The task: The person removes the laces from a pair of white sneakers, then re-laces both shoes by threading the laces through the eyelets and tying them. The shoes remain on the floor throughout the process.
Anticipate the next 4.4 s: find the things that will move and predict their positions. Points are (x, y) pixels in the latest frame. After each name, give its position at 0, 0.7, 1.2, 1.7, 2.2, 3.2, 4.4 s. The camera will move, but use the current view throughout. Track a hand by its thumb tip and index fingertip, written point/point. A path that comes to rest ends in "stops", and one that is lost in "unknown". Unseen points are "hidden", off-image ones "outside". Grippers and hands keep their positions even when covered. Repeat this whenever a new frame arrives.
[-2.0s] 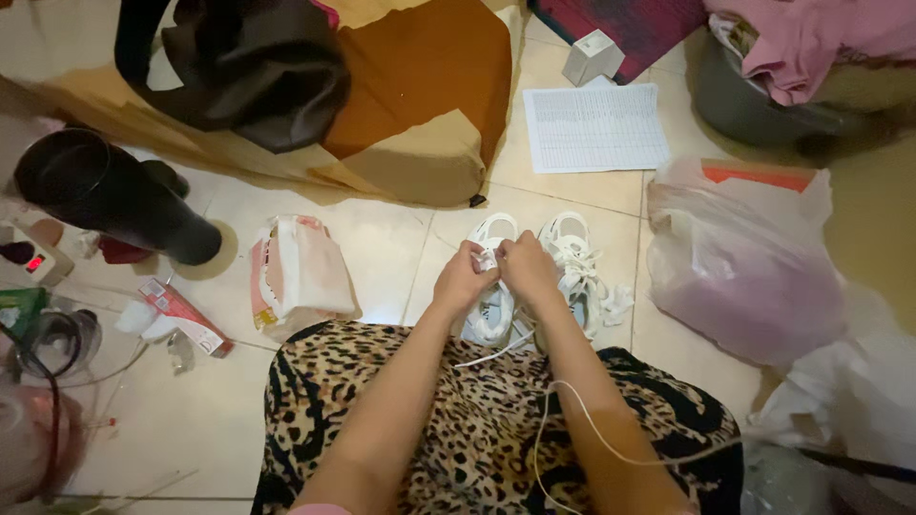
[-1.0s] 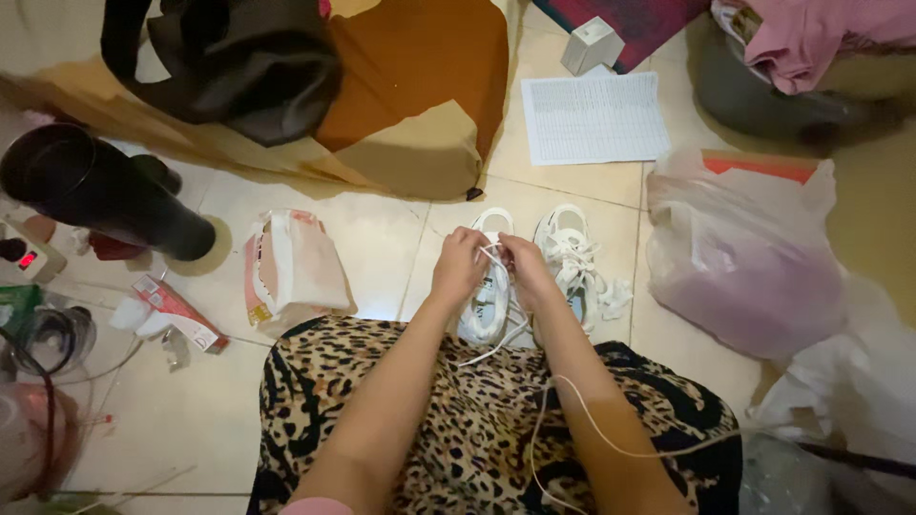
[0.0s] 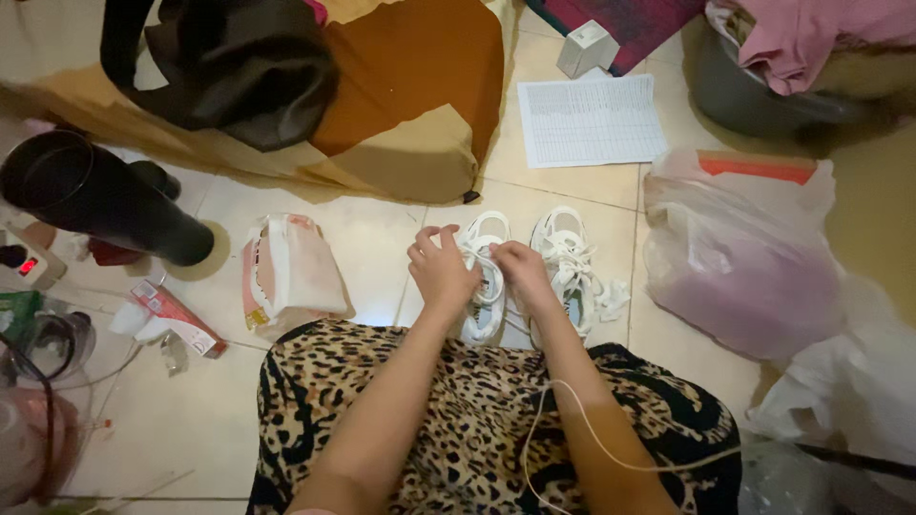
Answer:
white shoelace: (478, 256) (503, 255) (501, 259) (511, 248) (477, 250) (488, 246) (504, 258)
left hand: (475, 267)/(451, 229) (491, 286)/(473, 263) (465, 255)/(440, 232) (467, 258)/(462, 252) (472, 258)/(471, 249) (464, 256)/(466, 245) (463, 254)/(467, 244)
right hand: (493, 249)/(491, 260) (555, 245)/(547, 245) (534, 258)/(525, 267) (584, 247)/(584, 247) (480, 256)/(485, 253) (529, 293)/(534, 273) (565, 268)/(564, 248)

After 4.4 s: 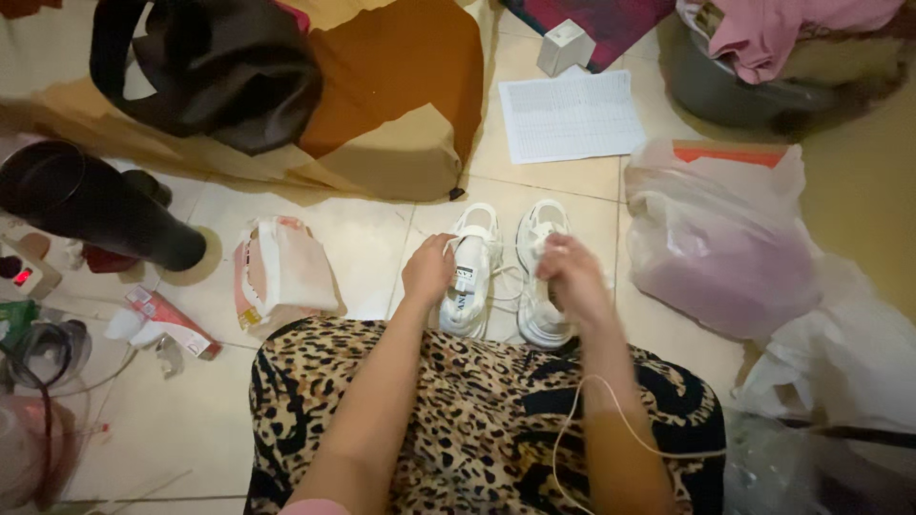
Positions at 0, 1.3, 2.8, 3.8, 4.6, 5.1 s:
white shoelace: (490, 250) (493, 256) (489, 259) (568, 250) (605, 271) (471, 237)
right hand: (548, 258)/(547, 239) (576, 203)/(562, 215) (515, 230)/(515, 229) (735, 265)/(737, 299) (867, 300)/(846, 276) (482, 224)/(475, 217)

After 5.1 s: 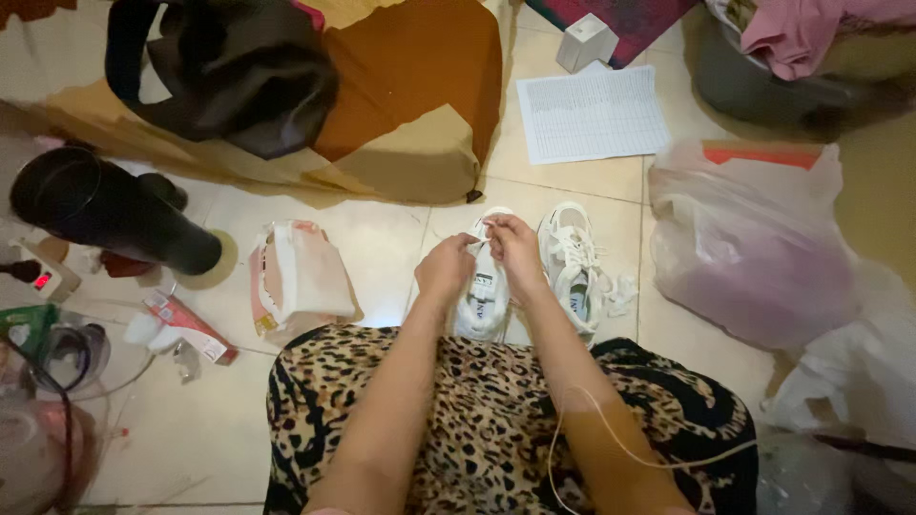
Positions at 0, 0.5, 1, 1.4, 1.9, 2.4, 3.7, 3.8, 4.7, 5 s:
white shoelace: (482, 240) (488, 239) (484, 243) (482, 243) (484, 245) (445, 232) (435, 239) (436, 233) (448, 222) (451, 232)
left hand: (465, 258)/(471, 243) (478, 243)/(476, 243) (475, 243)/(471, 242) (476, 241)/(471, 242) (472, 237)/(470, 238) (378, 204)/(381, 200) (472, 227)/(464, 233) (466, 222)/(472, 227) (403, 197)/(419, 206) (381, 200)/(398, 203)
right hand: (494, 227)/(486, 220) (497, 240)/(499, 240) (486, 249)/(491, 248) (484, 246)/(488, 245) (479, 248)/(486, 243) (501, 276)/(519, 257) (491, 282)/(517, 263) (488, 272)/(512, 248) (492, 228)/(500, 215) (533, 287)/(534, 277)

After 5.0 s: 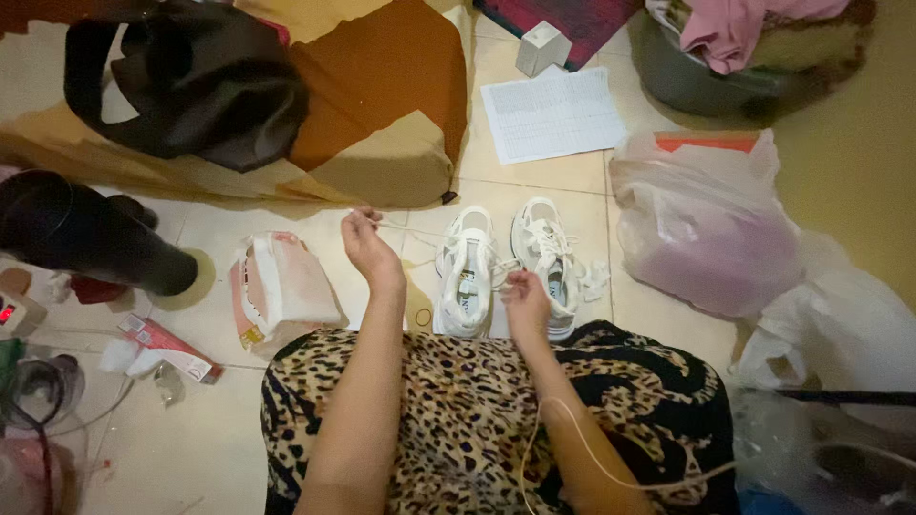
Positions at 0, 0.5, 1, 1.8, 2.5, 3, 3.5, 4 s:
white shoelace: (426, 240) (402, 244) (399, 255) (343, 272) (494, 246) (505, 233) (550, 229) (643, 232)
left hand: (355, 213)/(372, 216) (277, 232)/(293, 226) (264, 246)/(288, 241) (168, 326)/(198, 296) (477, 224)/(488, 220) (490, 249)/(473, 231) (477, 248)/(469, 229) (476, 242)/(466, 225)
right hand: (510, 288)/(511, 278) (507, 296)/(501, 298) (609, 225)/(597, 223) (552, 247)/(560, 259) (543, 185)/(548, 184) (590, 192)/(599, 198) (752, 206)/(768, 221) outside

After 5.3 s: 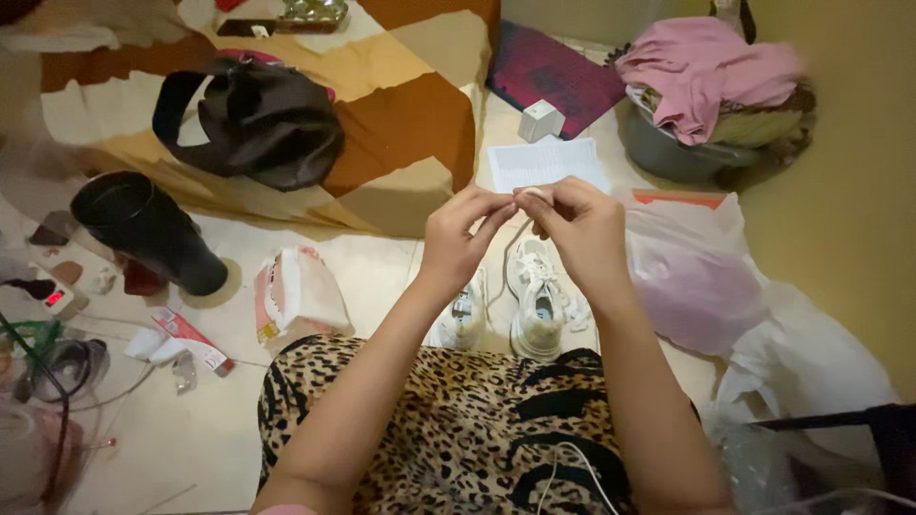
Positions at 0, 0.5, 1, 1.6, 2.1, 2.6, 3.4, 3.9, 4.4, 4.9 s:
white shoelace: (508, 236) (518, 234) (549, 237) (549, 227) (456, 262) (447, 272) (528, 216) (544, 171) (541, 160) (502, 235)
left hand: (513, 211)/(514, 199) (464, 286)/(459, 272) (468, 295)/(466, 277) (479, 251)/(478, 232) (419, 215)/(453, 215) (394, 208)/(420, 209) (534, 186)/(535, 171) (542, 178)/(544, 158) (551, 165)/(547, 149) (545, 129)/(541, 113)
right hand: (524, 204)/(520, 195) (562, 189)/(564, 187) (668, 171)/(667, 182) (605, 201)/(611, 194) (510, 246)/(504, 246) (499, 273)/(495, 274) (565, 150)/(569, 145) (565, 145)/(566, 141) (561, 148)/(563, 132) (553, 117)/(547, 85)

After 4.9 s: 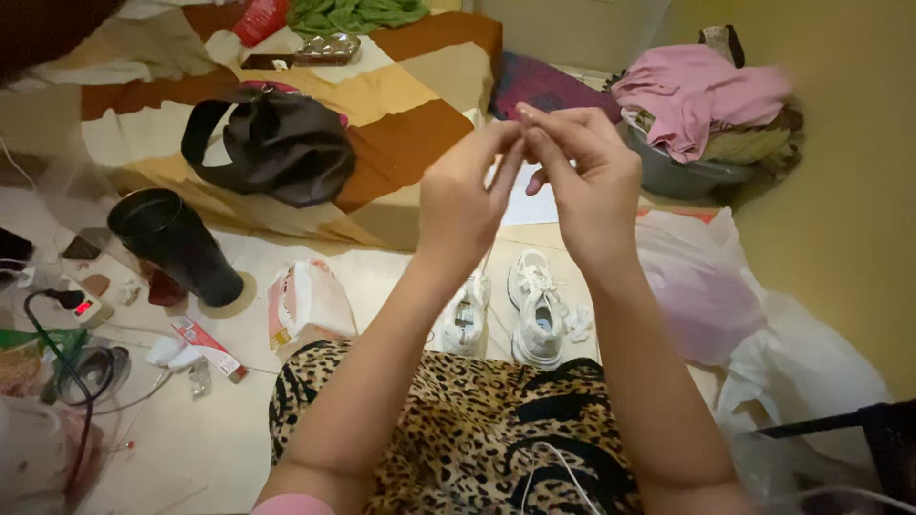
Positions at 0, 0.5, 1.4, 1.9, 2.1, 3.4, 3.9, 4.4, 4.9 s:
white shoelace: (491, 236) (494, 185) (497, 173) (505, 176) (500, 176) (515, 145) (502, 167) (450, 317) (452, 322)
left hand: (525, 144)/(521, 131) (523, 81)/(520, 73) (525, 70)/(521, 67) (535, 75)/(529, 77) (535, 66)/(524, 72) (470, 315)/(477, 296) (470, 301)/(464, 286) (447, 288)/(433, 277) (448, 284)/(451, 274)
right hand: (530, 133)/(525, 107) (532, 64)/(534, 53) (544, 43)/(534, 39) (550, 35)/(544, 34) (548, 34)/(544, 28) outside (542, 52)/(539, 59) (537, 287)/(532, 291) (473, 287)/(476, 283)

